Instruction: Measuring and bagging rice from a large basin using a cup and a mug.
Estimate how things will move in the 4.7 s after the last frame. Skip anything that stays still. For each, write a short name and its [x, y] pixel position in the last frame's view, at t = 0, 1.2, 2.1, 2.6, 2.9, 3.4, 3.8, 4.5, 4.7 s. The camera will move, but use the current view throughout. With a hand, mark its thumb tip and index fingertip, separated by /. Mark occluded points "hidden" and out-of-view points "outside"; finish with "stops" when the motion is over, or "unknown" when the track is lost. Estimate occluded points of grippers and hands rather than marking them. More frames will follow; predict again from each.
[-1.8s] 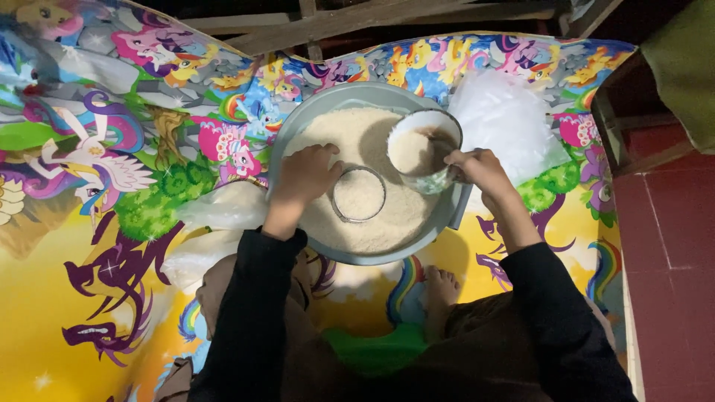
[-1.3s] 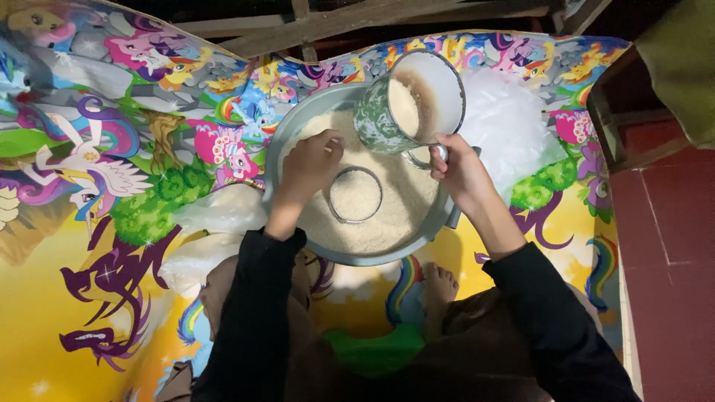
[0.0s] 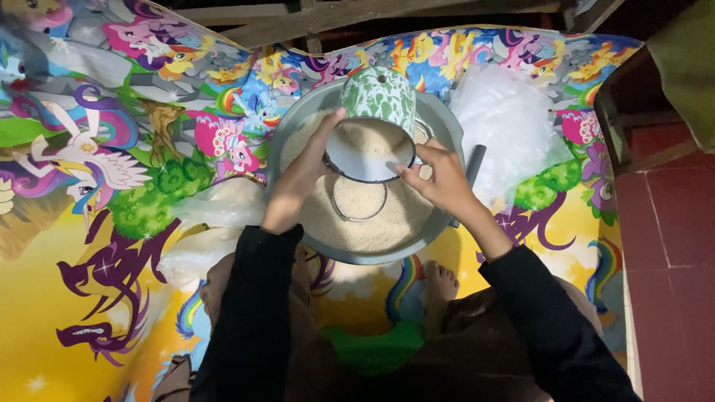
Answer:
green and white marbled enamel mug: [374, 123] [375, 104] [376, 99] [376, 96] stops
left hand: [342, 97]/[338, 111] [364, 109]/[334, 88] [360, 115]/[332, 83] [358, 116]/[330, 83] [356, 116]/[326, 84] [359, 118]/[327, 82] [355, 126]/[333, 80] stops
right hand: [403, 170]/[415, 171] [398, 157]/[418, 165] [400, 154]/[418, 160] [400, 154]/[416, 158] [400, 154]/[416, 155] [400, 151]/[415, 153] [403, 154]/[416, 149] [405, 154]/[416, 145] [405, 153]/[414, 142]

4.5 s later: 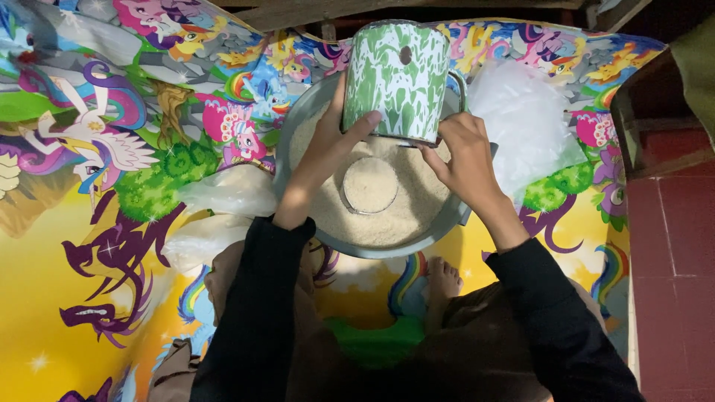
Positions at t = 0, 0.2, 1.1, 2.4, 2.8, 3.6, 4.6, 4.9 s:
green and white marbled enamel mug: [397, 82] [397, 81] [392, 91] [387, 122] [420, 124] [399, 103] [435, 111] [530, 96]
left hand: [375, 116]/[352, 65] [376, 117]/[352, 65] [375, 128]/[347, 71] [391, 155]/[344, 96] [422, 158]/[376, 92] [386, 143]/[353, 68] [395, 123]/[393, 92] [418, 160]/[423, 147]
right hand: [422, 148]/[434, 139] [423, 147]/[432, 136] [422, 155]/[428, 139] [417, 169]/[430, 168] [441, 171]/[451, 168] [425, 161]/[433, 144] [449, 163]/[462, 167] [528, 138]/[522, 144]

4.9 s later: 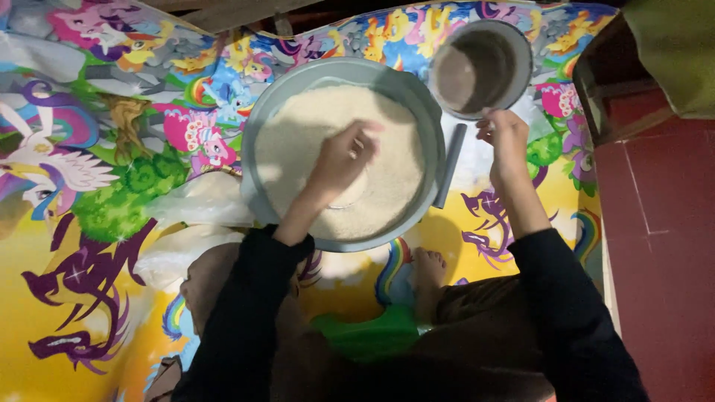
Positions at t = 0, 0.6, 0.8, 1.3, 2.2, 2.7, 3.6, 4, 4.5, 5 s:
green and white marbled enamel mug: [480, 70] [494, 179] [491, 178] stops
dark gray plastic pipe: [450, 165] [450, 165] [450, 165] [450, 165] [447, 153] [451, 168] [333, 170] [319, 181] [302, 158] [322, 160]
left hand: [378, 146]/[383, 133] [416, 235]/[403, 229] [415, 239]/[401, 230] [409, 241]/[396, 234] [408, 236]/[398, 226] [408, 228]/[397, 222] [301, 161]/[300, 107] [293, 193]/[284, 175] [279, 170]/[269, 146] [294, 177]/[288, 158]
right hand: [486, 113]/[481, 120] [495, 191]/[489, 197] [486, 192]/[480, 199] [462, 189]/[481, 182] [427, 206]/[432, 197] [430, 197]/[440, 198] [393, 163]/[390, 140] [378, 176]/[375, 155] [371, 158]/[366, 136] [383, 156]/[379, 142]

